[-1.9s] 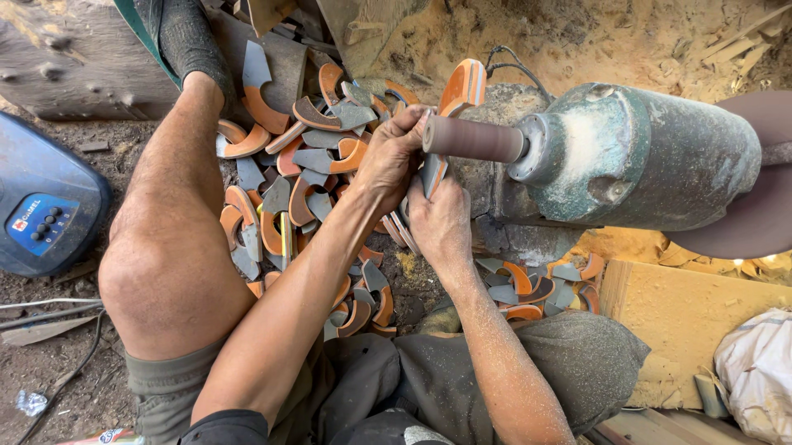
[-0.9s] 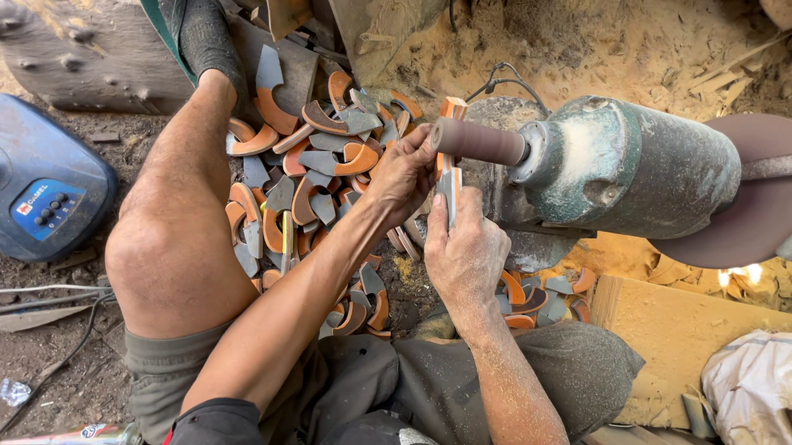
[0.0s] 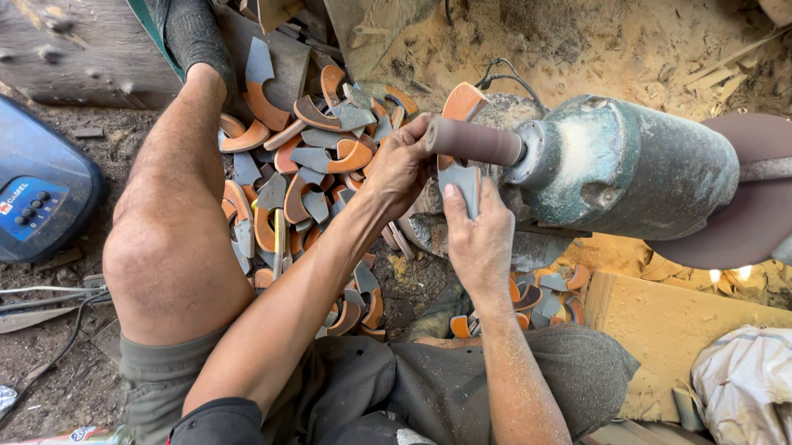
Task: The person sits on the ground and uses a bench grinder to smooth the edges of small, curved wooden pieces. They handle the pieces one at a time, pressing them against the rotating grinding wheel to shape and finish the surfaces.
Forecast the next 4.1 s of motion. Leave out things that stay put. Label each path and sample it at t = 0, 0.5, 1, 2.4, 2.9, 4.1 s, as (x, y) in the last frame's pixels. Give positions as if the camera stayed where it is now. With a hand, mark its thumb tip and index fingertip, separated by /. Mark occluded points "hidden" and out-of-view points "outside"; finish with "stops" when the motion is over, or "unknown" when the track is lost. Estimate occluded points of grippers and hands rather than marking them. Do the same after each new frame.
curved orange and grey wooden piece: (453, 156) (448, 163) (445, 182) (464, 143) (446, 162) (445, 159)
left hand: (444, 135)/(453, 124) (435, 142)/(444, 137) (427, 161)/(441, 154) (456, 120)/(460, 116) (430, 138)/(446, 136) (427, 134)/(445, 128)
right hand: (452, 189)/(456, 183) (450, 199)/(452, 196) (446, 211)/(452, 215) (447, 177)/(445, 179) (447, 200)/(442, 194) (450, 195)/(446, 190)

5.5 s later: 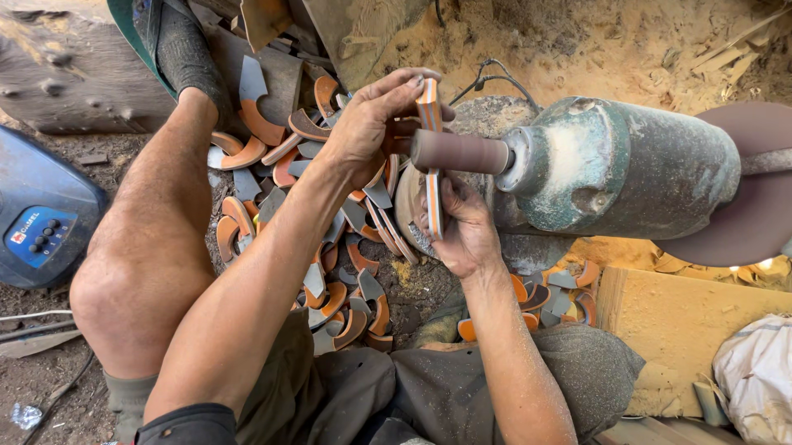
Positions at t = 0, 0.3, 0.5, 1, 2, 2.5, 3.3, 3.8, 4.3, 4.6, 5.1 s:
curved orange and grey wooden piece: (432, 158) (429, 154) (425, 187) (422, 177) (419, 189) (422, 216) (423, 216) (424, 208) (430, 215) (417, 187) (448, 126)
left hand: (413, 82)/(436, 74) (416, 79)/(435, 74) (423, 107)/(437, 114) (399, 97)/(417, 97) (412, 104)/(427, 114) (416, 140)/(446, 162) (422, 153)/(449, 168) (421, 161)/(438, 157) (427, 173)/(443, 170) (405, 151)/(418, 139) (422, 134)/(440, 130)
right hand: (451, 183)/(427, 168) (447, 182)/(426, 168) (437, 206)/(415, 194) (441, 193)/(424, 177) (426, 207)/(415, 183) (422, 236)/(409, 215) (424, 239)/(413, 218) (441, 198)/(416, 225) (444, 212)/(419, 235) (396, 220)/(405, 228) (400, 171)/(408, 185)

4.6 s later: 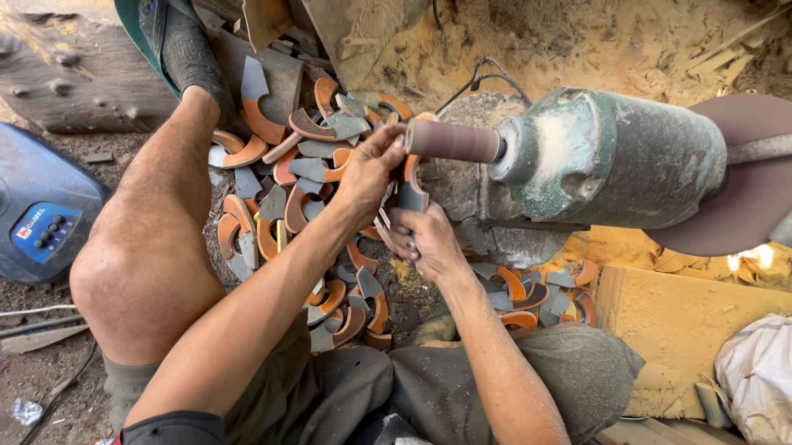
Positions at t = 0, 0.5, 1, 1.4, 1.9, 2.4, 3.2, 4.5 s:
curved orange and grey wooden piece: (413, 176) (443, 114) (443, 110) (437, 120) (424, 117) (429, 115) (423, 201) (431, 162)
left hand: (402, 140)/(415, 129) (418, 123)/(435, 120) (419, 115)/(437, 112) (415, 135)/(431, 130) (427, 142)/(435, 120) (430, 136)/(438, 121) (416, 179)/(428, 153) (429, 134)/(430, 109)
right hand: (392, 208)/(401, 216) (396, 159)/(404, 173) (394, 154)/(400, 168) (391, 177)/(396, 182) (418, 171)/(429, 162) (419, 171)/(427, 163) (403, 208)/(407, 216) (406, 174)/(411, 191)

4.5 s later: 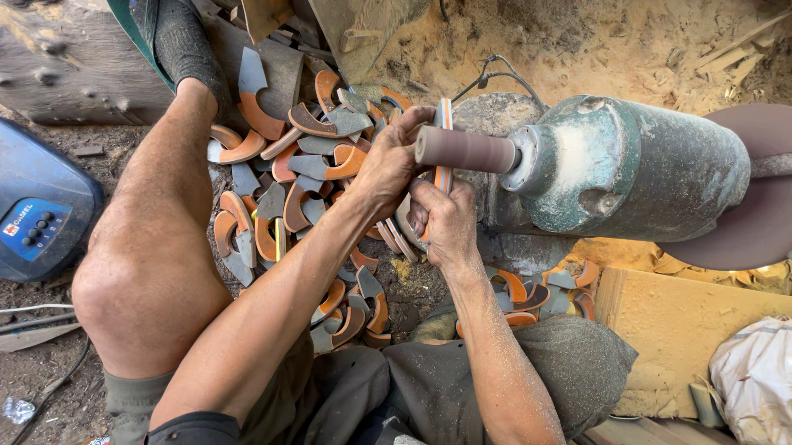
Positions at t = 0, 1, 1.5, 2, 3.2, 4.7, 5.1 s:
curved orange and grey wooden piece: (442, 171) (441, 167) (437, 187) (433, 198) (428, 211) (432, 188) (437, 171)
left hand: (440, 142)/(441, 114) (439, 137)/(445, 110) (436, 156)/(447, 131) (429, 165)/(443, 147) (427, 152)/(434, 131) (430, 131)/(443, 121) (429, 112)/(443, 103)
right hand: (415, 184)/(420, 201) (416, 185)/(419, 202) (412, 205)/(413, 224) (419, 220)/(417, 233) (409, 198)/(406, 203) (439, 165)/(423, 173) (448, 142)/(425, 150)

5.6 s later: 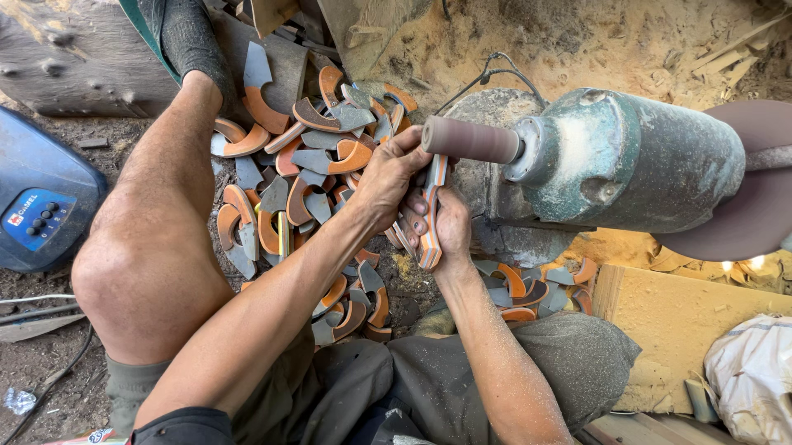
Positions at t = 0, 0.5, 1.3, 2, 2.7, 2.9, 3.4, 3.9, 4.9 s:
curved orange and grey wooden piece: (433, 204) (434, 224) (448, 167) (446, 226) (434, 166) (433, 165) (429, 214) hidden hidden
curved orange and grey wooden piece: (377, 292) (377, 292) (377, 292) (377, 292) (377, 292) (377, 292) (377, 292) (377, 292) (422, 221)
left hand: (432, 145)/(448, 136) (434, 171)/(451, 161) (440, 116)/(456, 108) (437, 182)/(450, 162) (428, 109)/(434, 95) (429, 108)/(437, 94) (425, 179)/(440, 165) (365, 276)/(370, 269) (391, 214)/(393, 210)
right hand: (439, 179)/(425, 185) (453, 197)/(429, 211) (462, 146)/(448, 142) (459, 208)/(433, 211) (447, 145)/(423, 155) (446, 146)/(425, 157) (434, 211)/(415, 218) (498, 322)/(505, 303) (416, 256)/(407, 233)

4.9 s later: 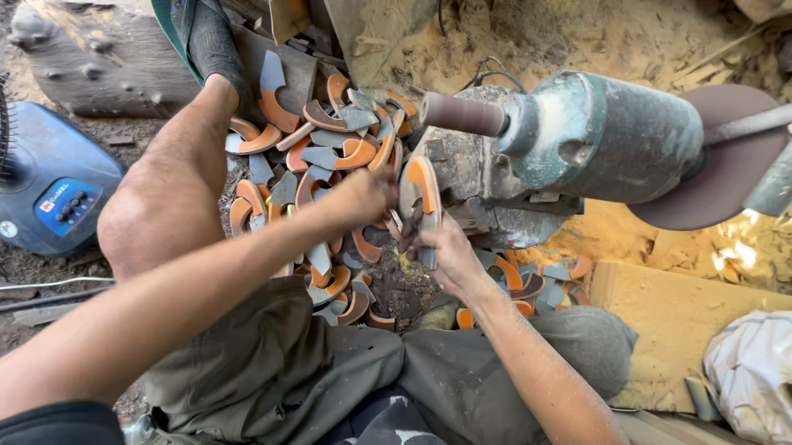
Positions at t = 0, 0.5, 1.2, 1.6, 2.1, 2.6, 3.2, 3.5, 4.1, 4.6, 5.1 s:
curved orange and grey wooden piece: (426, 208) (431, 182) (435, 181) (437, 183) (443, 150) (455, 119) (439, 178) (438, 190) (432, 186) (440, 157) (452, 116)
left hand: (397, 197)/(399, 196) (430, 156)/(443, 138) (435, 149)/(448, 133) (439, 146)/(450, 137) (439, 115)/(448, 112) (446, 79)/(456, 78) (436, 136)/(447, 129) (437, 148)/(450, 137) (440, 151)/(449, 141) (437, 112)/(447, 113) (446, 71)/(454, 78)
right hand: (419, 237)/(412, 217) (405, 189)/(409, 198) (406, 189)/(410, 197) (409, 197)/(408, 198) (428, 175)/(426, 184) (436, 144)/(434, 150) (420, 193)/(419, 182) (419, 204)/(419, 191) (383, 195)/(392, 183) (411, 183)/(406, 188) (427, 152)/(422, 160)

